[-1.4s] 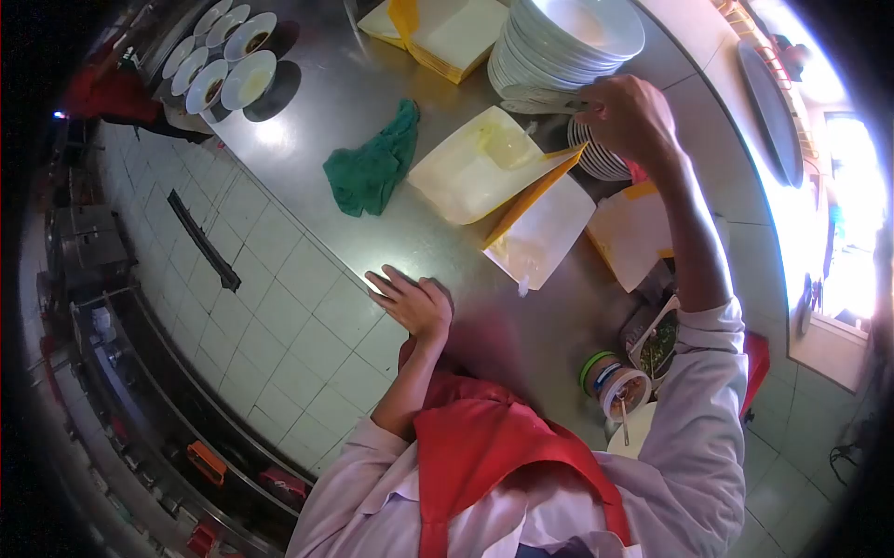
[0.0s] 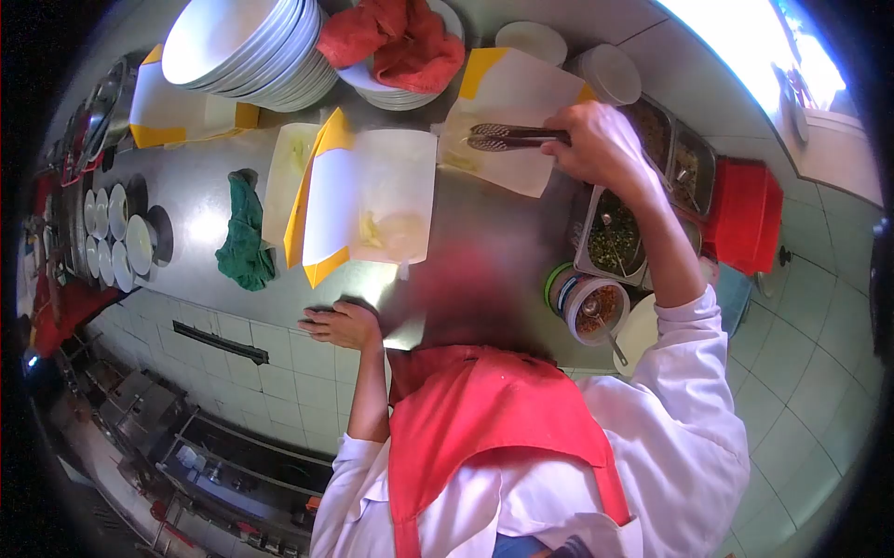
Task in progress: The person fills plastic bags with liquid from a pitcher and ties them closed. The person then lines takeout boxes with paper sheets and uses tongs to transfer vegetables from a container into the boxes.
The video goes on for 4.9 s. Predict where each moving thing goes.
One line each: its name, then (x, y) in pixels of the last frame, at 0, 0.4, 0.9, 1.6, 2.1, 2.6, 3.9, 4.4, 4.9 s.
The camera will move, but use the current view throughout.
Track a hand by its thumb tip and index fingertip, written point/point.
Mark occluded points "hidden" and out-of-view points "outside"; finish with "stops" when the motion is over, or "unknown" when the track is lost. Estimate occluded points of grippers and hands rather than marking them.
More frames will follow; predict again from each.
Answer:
metal tongs: (520, 137) (529, 141) (518, 151) (700, 271) (688, 250) (687, 197) (677, 269) (667, 275) (667, 275)
small clear plastic bag: hidden hidden hidden hidden hidden hidden hidden (690, 321) (682, 348)
left hand: (334, 300)/(304, 310) (334, 300)/(303, 311) (334, 301)/(302, 311) (332, 300)/(306, 310) (330, 296)/(303, 307) (334, 298)/(304, 308) (338, 292)/(306, 300) (377, 318)/(346, 309) (464, 328)/(442, 316)
right hand: (552, 144)/(554, 130) (563, 154)/(564, 135) (553, 169)/(552, 139) (711, 294)/(717, 289) (704, 277)/(710, 275) (719, 245)/(727, 220) (689, 301)/(701, 293) (691, 333)/(695, 326) (687, 360)/(695, 351)

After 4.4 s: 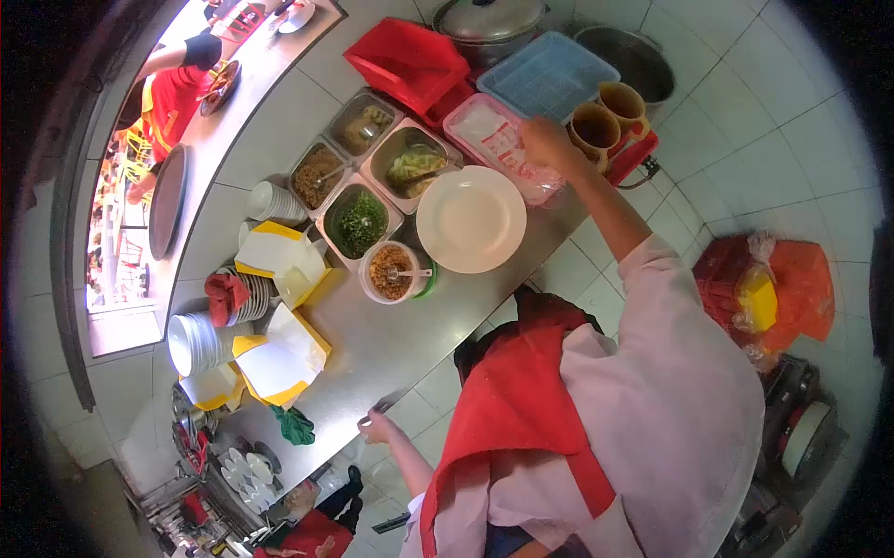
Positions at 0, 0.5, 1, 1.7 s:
small clear plastic bag: (510, 148) (538, 167) (353, 69) (241, 95)
left hand: (369, 403)/(359, 413) (386, 365)/(370, 370) (394, 398)/(382, 405) (361, 433)/(360, 433)
right hand: (527, 149)/(523, 141) (563, 162)/(557, 147) (352, 74)/(345, 65) (248, 107)/(249, 95)

